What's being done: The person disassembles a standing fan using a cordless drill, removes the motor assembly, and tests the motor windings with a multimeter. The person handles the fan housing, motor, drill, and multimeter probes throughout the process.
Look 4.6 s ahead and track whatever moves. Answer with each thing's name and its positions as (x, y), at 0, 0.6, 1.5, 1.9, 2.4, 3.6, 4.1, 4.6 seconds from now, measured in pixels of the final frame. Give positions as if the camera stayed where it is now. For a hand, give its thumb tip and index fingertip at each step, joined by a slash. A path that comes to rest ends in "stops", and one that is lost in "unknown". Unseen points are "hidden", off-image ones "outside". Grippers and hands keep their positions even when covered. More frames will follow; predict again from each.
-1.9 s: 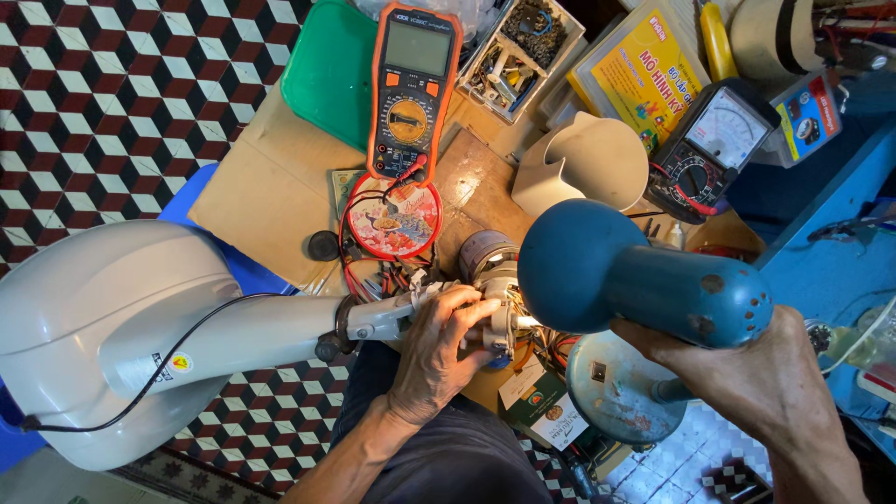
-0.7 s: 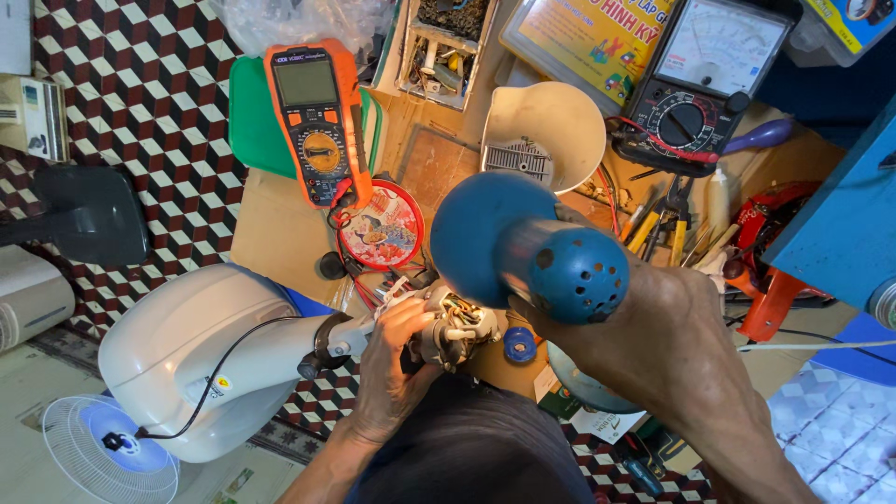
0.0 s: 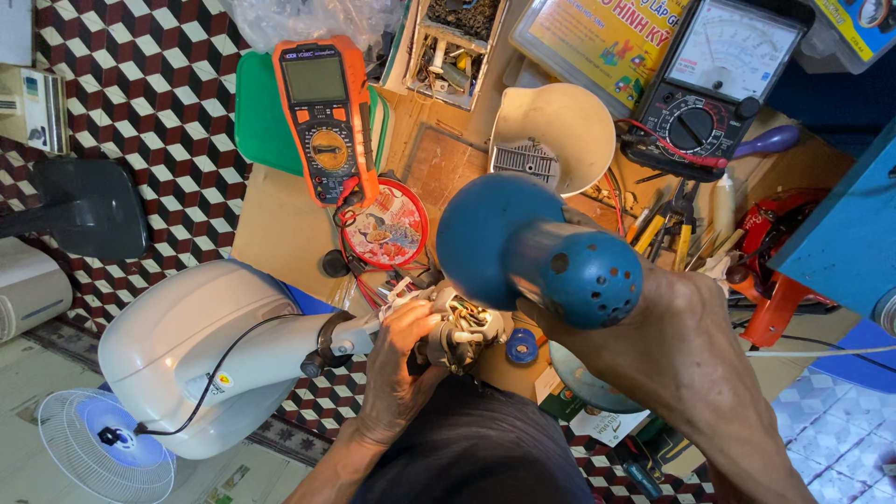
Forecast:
blue desk lamp: (535, 259) (539, 259) (605, 278) (625, 281) (667, 293) (649, 255) outside outside
white fan body with motor: (259, 354) (257, 350) (238, 368) (229, 368) (220, 372) (225, 366) (220, 367) (227, 373)
left hand: (454, 360)/(431, 318) (460, 367)/(431, 326) (454, 364)/(430, 321) (452, 362)/(431, 319) (458, 360)/(427, 317) (424, 311)/(422, 285) (412, 296)/(413, 269) (411, 300)/(411, 272)
right hand: (533, 315)/(560, 266) (534, 324)/(554, 265) (592, 345)/(624, 310) (603, 356)/(627, 307) (644, 385)/(676, 338) (567, 363)/(622, 297) outside outside

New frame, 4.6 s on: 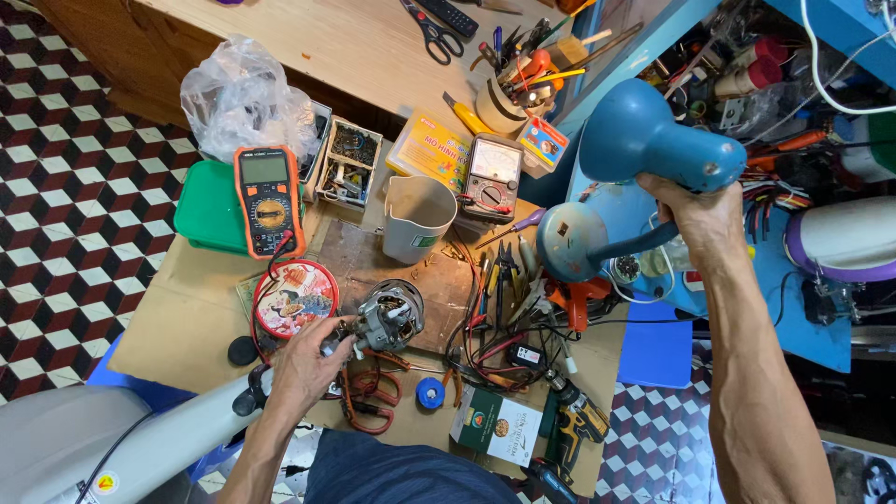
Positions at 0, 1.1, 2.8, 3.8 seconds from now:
white fan body with motor: (154, 455) (217, 411) (188, 448) (188, 448)
left hand: (353, 341)/(350, 319) (338, 343)/(337, 317) (293, 328)/(279, 311) (287, 444)/(299, 428)
right hand: (642, 182)/(653, 180) (751, 197)/(804, 161) (761, 141)/(786, 117) (498, 362)/(497, 341)

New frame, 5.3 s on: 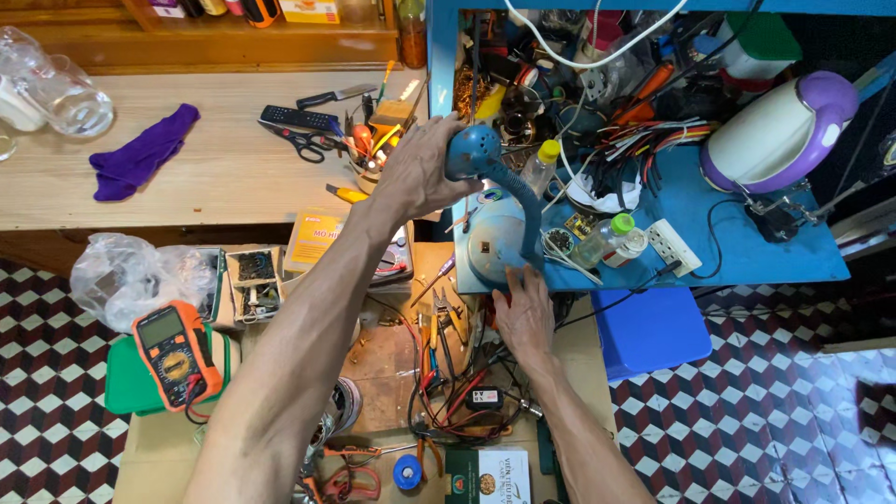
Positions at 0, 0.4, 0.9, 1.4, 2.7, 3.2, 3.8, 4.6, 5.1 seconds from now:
blue desk lamp: (497, 189) (480, 226) (484, 238) (462, 270) hidden hidden hidden (442, 307) (442, 307)
left hand: (485, 192)/(465, 118) (489, 232)/(456, 187) unknown
right hand: (497, 297)/(512, 271) (500, 289)/(514, 265) (501, 282)/(509, 257) (496, 310)/(507, 284) outside outside outside outside outside

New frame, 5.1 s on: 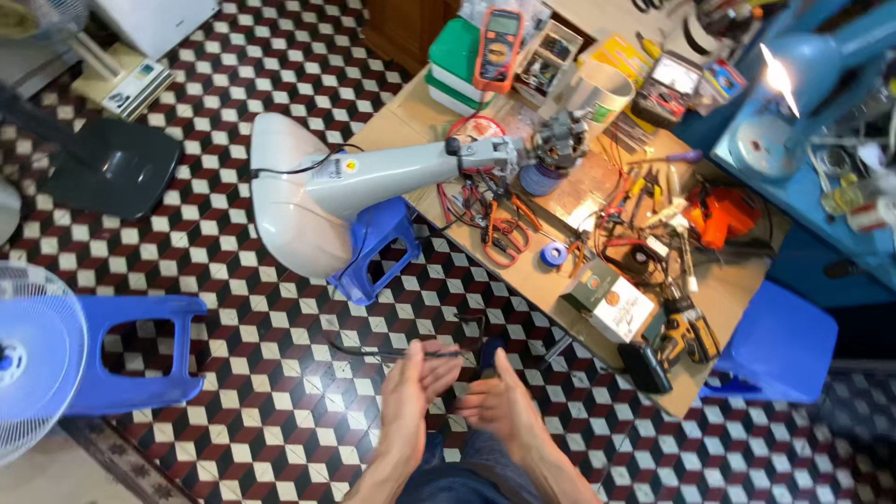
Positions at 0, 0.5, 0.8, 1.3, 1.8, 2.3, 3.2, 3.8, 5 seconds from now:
black power cord with plug: (413, 353) (607, 344) (545, 293) (487, 248) (470, 233) (531, 240) (587, 246) (571, 219) (569, 221)
red multimeter probe: (614, 267) (614, 267) (614, 267) (614, 267) (614, 267) (627, 287) (661, 248) (652, 280) (694, 265)
black multimeter probe: hidden hidden hidden hidden hidden hidden (682, 214) (764, 257) (773, 228)
left hand: (408, 354)/(433, 354) (297, 362)/(292, 374) (370, 328)/(340, 302) (514, 238)/(513, 225) (505, 204)/(504, 203) (580, 219)/(570, 221) (639, 234)/(634, 241) (632, 204)/(617, 212) (610, 210)/(592, 206)
right hand: (494, 348)/(457, 385) (598, 324)/(584, 320) (537, 300)/(512, 319) (510, 302)/(513, 277) (639, 257)/(631, 258) (593, 249)/(596, 255) (669, 209)/(652, 216) (792, 243)/(778, 238) (741, 239)/(736, 242)

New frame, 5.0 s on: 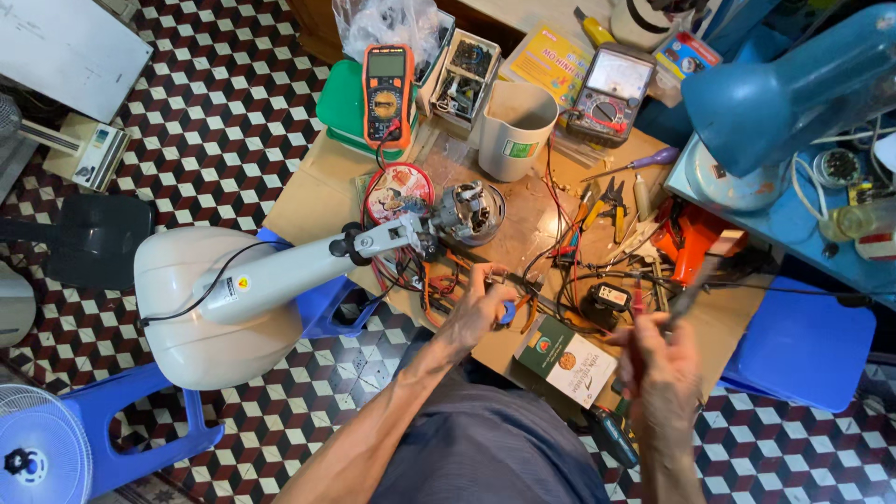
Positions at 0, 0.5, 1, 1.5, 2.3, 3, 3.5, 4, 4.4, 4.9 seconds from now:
black power cord with plug: (493, 283) (487, 315) (473, 322) (451, 310) (414, 274) (385, 240) (393, 239) stops
red multimeter probe: (638, 308) (517, 326) (530, 352) (502, 342) (465, 309) (423, 287) stops
black multimeter probe: (686, 298) (552, 332) (553, 310) (662, 282) (539, 303) (473, 272) stops
left hand: (510, 289)/(502, 274) (501, 315)/(506, 307) (500, 313)/(504, 315) (472, 304)/(474, 306) (441, 266)/(444, 273) (409, 242)/(412, 250) (417, 242)/(419, 249) stops
right hand: (649, 317)/(647, 317) (533, 332)/(532, 337) (550, 327)/(539, 335) (621, 277)/(603, 249) (551, 276)/(538, 260) (496, 254)/(494, 237) (494, 251)/(501, 231) (488, 258)/(495, 235) stops

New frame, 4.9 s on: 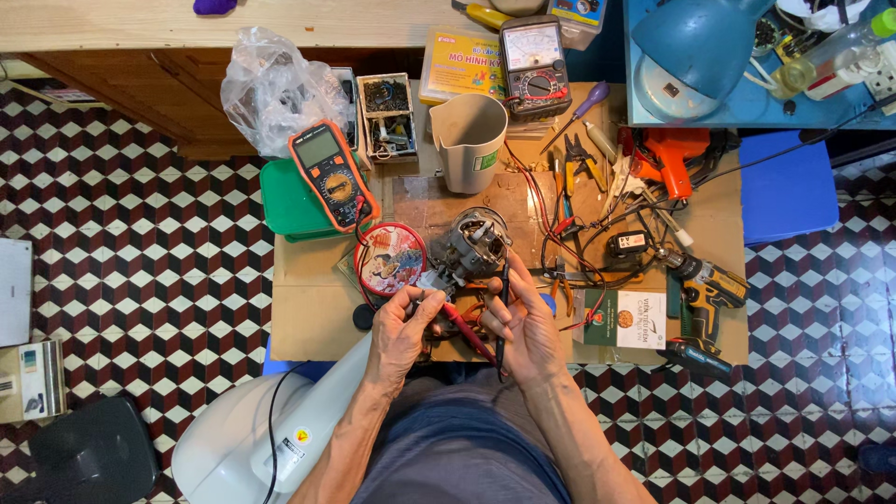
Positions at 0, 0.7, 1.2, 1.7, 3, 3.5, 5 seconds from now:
black power cord with plug: (413, 305) (414, 301) (422, 299) (424, 298) (419, 298) (422, 299) (446, 300)
red multimeter probe: (468, 330) (471, 328) (476, 328) (475, 329) (471, 330) (474, 332) (480, 312)
black multimeter probe: (504, 297) (506, 293) (507, 293) (507, 295) (510, 267) (497, 302) (506, 335)
left hand: (438, 297)/(441, 301) (440, 287)/(445, 294) (449, 290)/(450, 292) (450, 289)/(452, 292) (445, 289)/(448, 292) (447, 292)/(450, 296) (464, 290)/(473, 299)
right hand: (516, 277)/(505, 248) (516, 270)/(504, 244) (515, 273)/(504, 249) (515, 274)/(502, 252) (494, 270)/(492, 241) (503, 264)/(486, 251) (479, 332)/(482, 307)

